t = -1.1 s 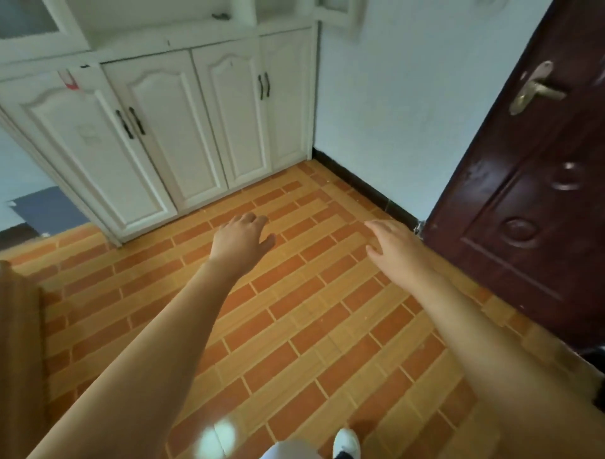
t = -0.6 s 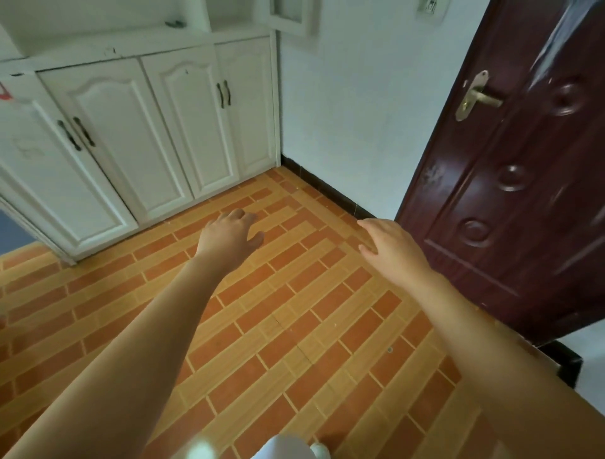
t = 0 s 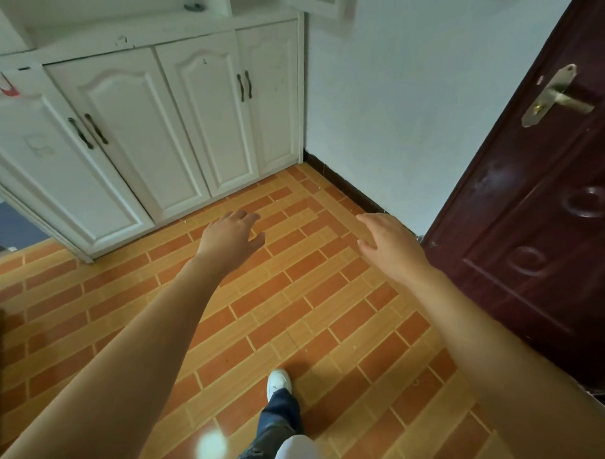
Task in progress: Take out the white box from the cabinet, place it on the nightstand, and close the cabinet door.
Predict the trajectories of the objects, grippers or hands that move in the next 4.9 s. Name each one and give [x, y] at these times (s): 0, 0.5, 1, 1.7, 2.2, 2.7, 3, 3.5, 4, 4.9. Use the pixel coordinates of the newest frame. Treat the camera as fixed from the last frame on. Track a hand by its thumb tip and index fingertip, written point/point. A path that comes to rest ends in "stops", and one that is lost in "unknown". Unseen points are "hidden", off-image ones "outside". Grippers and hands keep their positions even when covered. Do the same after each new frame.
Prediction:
white glass-paneled cabinet door: [320, 6] [320, 6] [320, 6] [320, 6] [320, 6] [320, 6] [320, 6] [320, 6] [320, 6] outside
left hand: [265, 229]/[259, 210] [257, 139]/[255, 130] [273, 93]/[269, 88] [273, 52]/[272, 48] [273, 40]/[272, 37] [282, 22]/[282, 20] [286, 21]/[286, 17] [305, 19]/[310, 15] [312, 19]/[316, 11] [313, 23]/[314, 5]
right hand: [358, 237]/[357, 210] [324, 145]/[326, 130] [326, 89]/[327, 80] [309, 53]/[311, 46] [300, 40]/[303, 35] [304, 25]/[305, 19] [304, 24]/[306, 18] [322, 19]/[330, 12] [336, 0]/outside outside

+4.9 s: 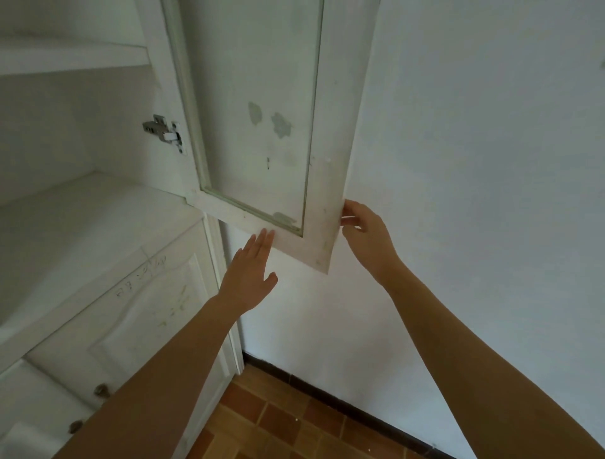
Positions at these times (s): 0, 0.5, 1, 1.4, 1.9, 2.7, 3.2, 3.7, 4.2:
white glass-paneled cabinet door: [260, 118] [248, 121] [195, 136] [128, 145] [95, 119] [71, 99] stops
left hand: [277, 268]/[268, 227] [266, 284]/[256, 240] [210, 312]/[204, 261] [144, 336]/[139, 282] [1, 343]/outside outside outside outside [5, 341]/outside
right hand: [346, 223]/[333, 203] [324, 244]/[309, 223] [251, 284]/[226, 253] [128, 305]/[107, 242] [50, 300]/[52, 216] outside outside [1, 283]/outside outside

